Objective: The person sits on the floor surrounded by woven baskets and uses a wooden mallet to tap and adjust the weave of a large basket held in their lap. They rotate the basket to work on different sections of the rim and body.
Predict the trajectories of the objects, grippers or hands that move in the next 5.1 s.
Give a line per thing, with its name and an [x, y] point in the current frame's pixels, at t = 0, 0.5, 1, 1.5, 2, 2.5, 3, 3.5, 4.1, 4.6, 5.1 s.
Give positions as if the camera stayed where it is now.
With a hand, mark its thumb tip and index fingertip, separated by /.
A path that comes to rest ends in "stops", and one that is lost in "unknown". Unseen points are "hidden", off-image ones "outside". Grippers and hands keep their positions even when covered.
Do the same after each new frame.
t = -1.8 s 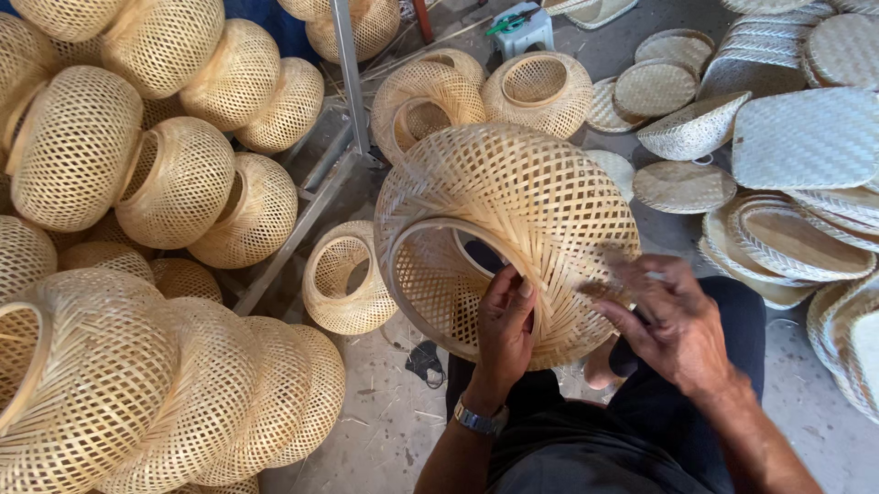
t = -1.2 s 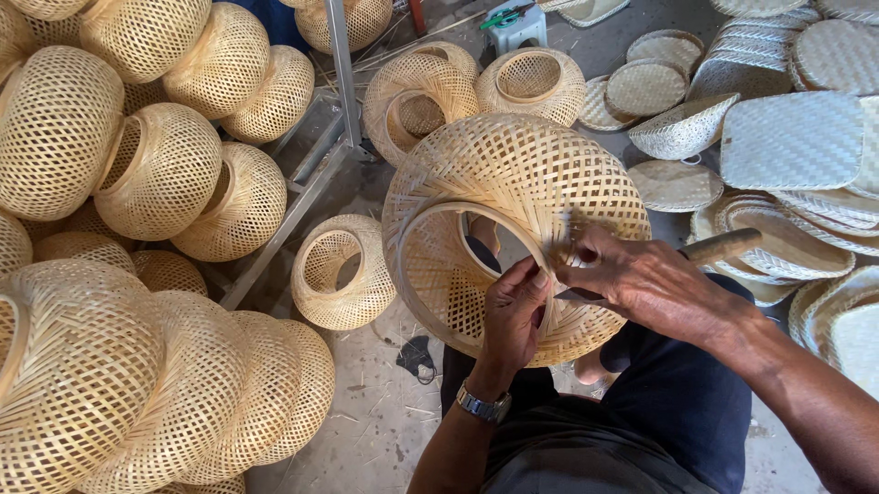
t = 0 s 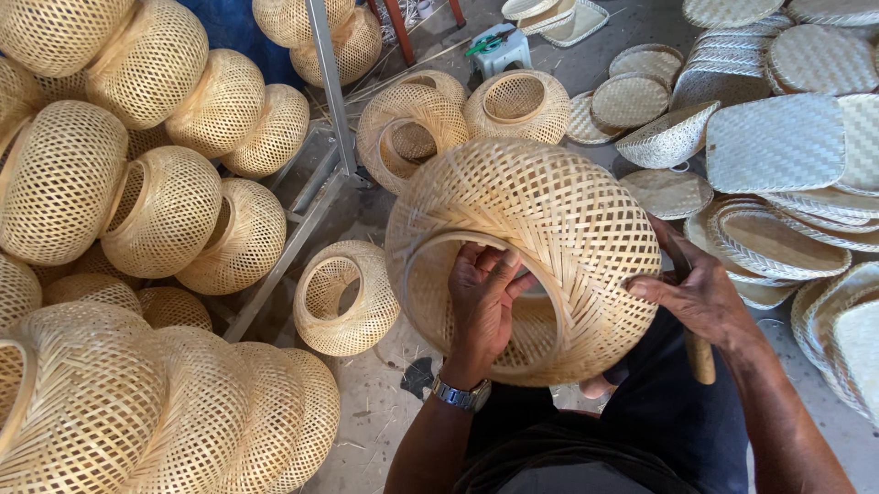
round woven bamboo basket: [522, 261] [487, 242] [479, 251] [484, 253] [487, 255] [564, 215] [591, 210] [546, 232] [547, 239] [511, 248] [439, 229]
knife with wooden handle: [691, 322] [627, 356] [625, 372] [623, 376] [615, 365] [609, 392] [595, 373] [614, 362] [618, 378] [623, 361] [622, 377]
left hand: [509, 254]/[500, 231] [535, 274]/[515, 249] [555, 288]/[535, 253] [569, 294]/[555, 266] [572, 292]/[560, 267] [567, 301]/[568, 264] [513, 245]/[526, 273] [471, 271]/[500, 267] [468, 251]/[497, 244] [453, 257]/[479, 247] [432, 282]/[455, 267]
right hand: [628, 292]/[643, 218] [582, 313]/[608, 252] [585, 328]/[597, 279] [591, 329]/[594, 295] [601, 328]/[591, 333] [611, 312]/[594, 318] [613, 301]/[597, 306] [651, 297]/[619, 308] [671, 308]/[632, 308] [646, 309]/[623, 309] [608, 329]/[589, 328]

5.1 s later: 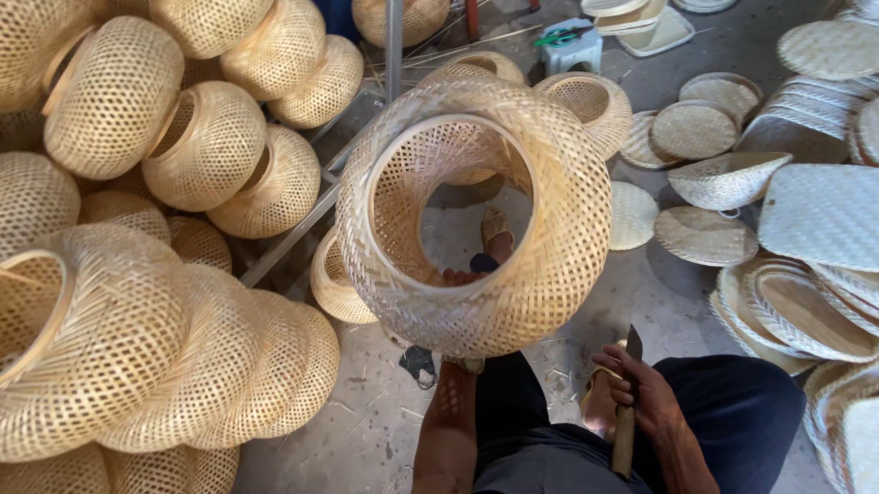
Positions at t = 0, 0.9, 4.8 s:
round woven bamboo basket: [474, 215] [391, 247] [340, 278]
round woven bamboo basket: [471, 118] [471, 118] [447, 193]
left hand: [456, 267]/[481, 257] [366, 284]/[385, 258] [490, 201]/[494, 201]
right hand: [623, 350]/[603, 345] [629, 348]/[604, 341] [701, 439]/[684, 432]

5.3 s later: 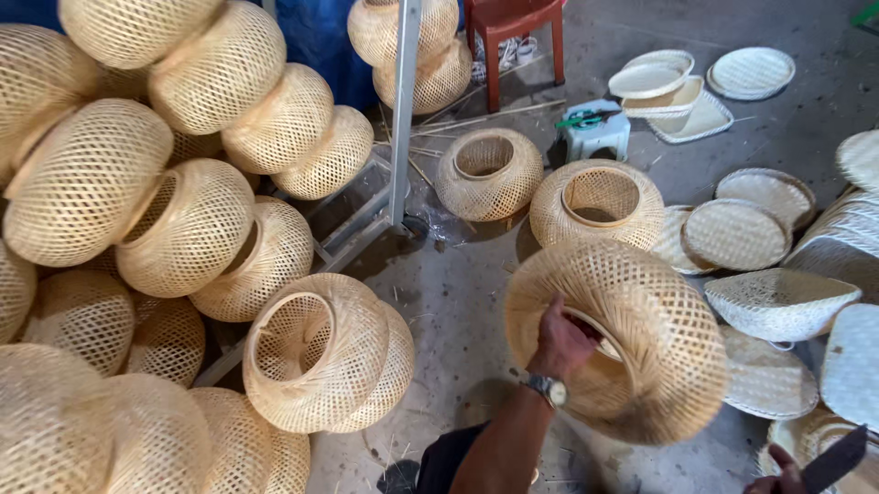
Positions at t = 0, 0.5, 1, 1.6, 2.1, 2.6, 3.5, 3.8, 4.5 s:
round woven bamboo basket: [615, 340] [608, 333] [568, 283] [514, 241] [510, 235] [512, 229] [532, 234] [531, 234] [521, 234]
knife with wooden handle: [828, 467] [782, 451] [740, 437] [654, 299] [678, 288] [641, 269] [649, 298] [638, 298] [619, 299]
left hand: [556, 293]/[587, 288] [603, 291]/[611, 280] [573, 276]/[583, 258] [529, 254]/[535, 228] [548, 260]/[538, 239] [548, 258]/[540, 238] [547, 247]/[541, 232] [546, 248]/[541, 235] [525, 241]/[518, 224]
right hand: [725, 431]/[710, 425] [752, 458]/[737, 449] [717, 425]/[713, 413] [616, 289]/[630, 269] [630, 280]/[640, 260] [615, 267]/[622, 246] [602, 304]/[609, 284] [591, 301]/[610, 279] [601, 301]/[616, 281]

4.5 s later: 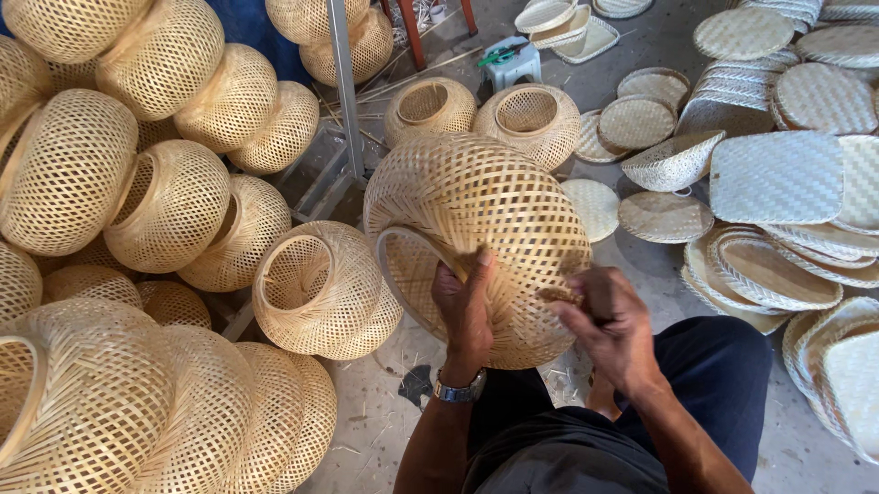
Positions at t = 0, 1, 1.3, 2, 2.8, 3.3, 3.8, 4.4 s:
round woven bamboo basket: [478, 250] [482, 250] [476, 251] [491, 247] [501, 254] [518, 260] [512, 259] [509, 253]
knife with wooden handle: [580, 299] [596, 302] [588, 303] [631, 304] [595, 320] [599, 307] [605, 308] [652, 298]
left hand: [482, 257]/[473, 241] [443, 253]/[443, 234] [435, 256]/[436, 237] [441, 249]/[447, 229] [476, 254]/[476, 237] [484, 236]/[494, 226] [488, 229]/[496, 220] [478, 228]/[487, 216]
right hand: [563, 304]/[574, 282] [549, 318]/[564, 290] [541, 320]/[556, 291] [585, 307]/[589, 290] [566, 318]/[574, 290] [566, 338]/[564, 290] [565, 333]/[565, 295] [606, 300]/[605, 288]

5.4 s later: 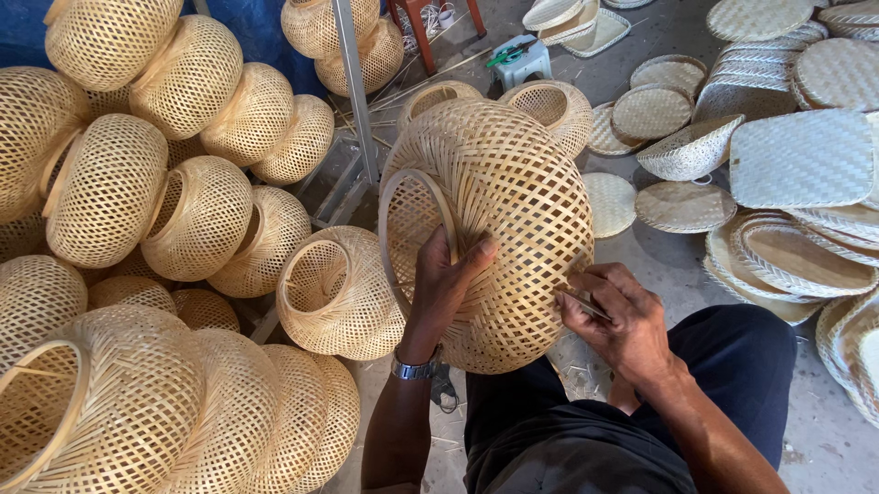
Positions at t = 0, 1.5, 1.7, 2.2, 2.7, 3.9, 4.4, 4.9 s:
round woven bamboo basket: [486, 236] [472, 245] [474, 250] [479, 247] [477, 251] [478, 251] [479, 252] [506, 240]
knife with wooden handle: [593, 307] [640, 283] [793, 278] [690, 275] [620, 273] [615, 274] [596, 279] [671, 284]
left hand: [489, 243]/[485, 231] [512, 287]/[498, 268] [518, 291]/[504, 273] [539, 295]/[521, 277] [514, 305]/[499, 275] [512, 255]/[506, 242] [510, 255]/[506, 243] [497, 241]/[491, 216]
right hand: [558, 300]/[570, 280] [619, 259]/[604, 253] [773, 238]/[720, 249] [800, 267]/[799, 257] [571, 293]/[591, 232] [581, 277]/[576, 261] [578, 278]/[581, 261] [622, 278]/[631, 252]

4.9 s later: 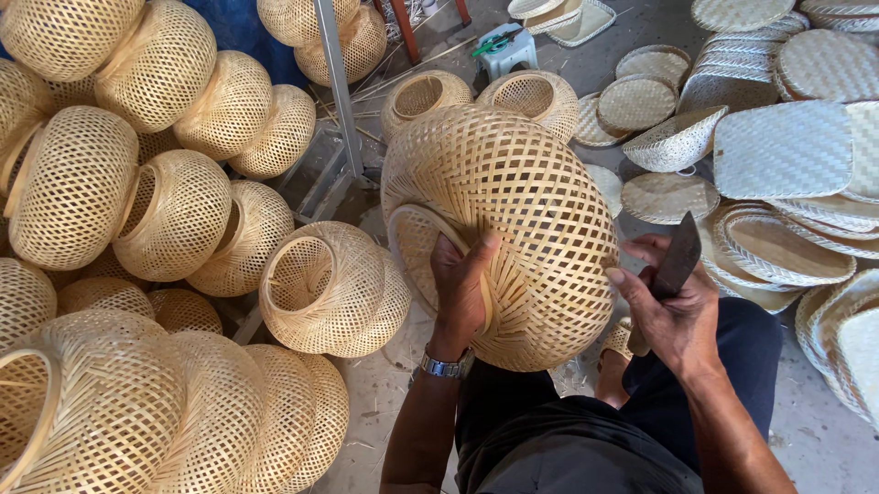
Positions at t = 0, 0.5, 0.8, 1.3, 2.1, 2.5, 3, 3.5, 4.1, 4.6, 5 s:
round woven bamboo basket: [499, 237] [483, 233] [476, 233] [482, 235] [503, 235] [513, 246] [512, 247] [502, 245] stops
knife with wooden handle: [665, 281] [597, 283] [587, 287] [588, 292] [630, 268] [591, 252] [588, 282] [600, 296] [657, 282] [609, 287] [597, 294]
left hand: [489, 238]/[483, 212] [513, 245]/[497, 215] [513, 244]/[494, 213] [512, 243]/[498, 221] [480, 233]/[480, 220] [477, 223]/[485, 208] [477, 220]/[488, 205] [480, 229]/[480, 214] [466, 232]/[472, 219] [469, 227]/[474, 216] [478, 231]/[479, 217]
right hand: [616, 275]/[624, 249] [572, 283]/[573, 256] [572, 295]/[576, 252] [563, 286]/[566, 259] [585, 269]/[584, 260] [585, 281]/[564, 254] [595, 272]/[561, 254] [583, 300]/[578, 268] [601, 286]/[608, 265] [572, 291]/[576, 267] [569, 296]/[573, 268]

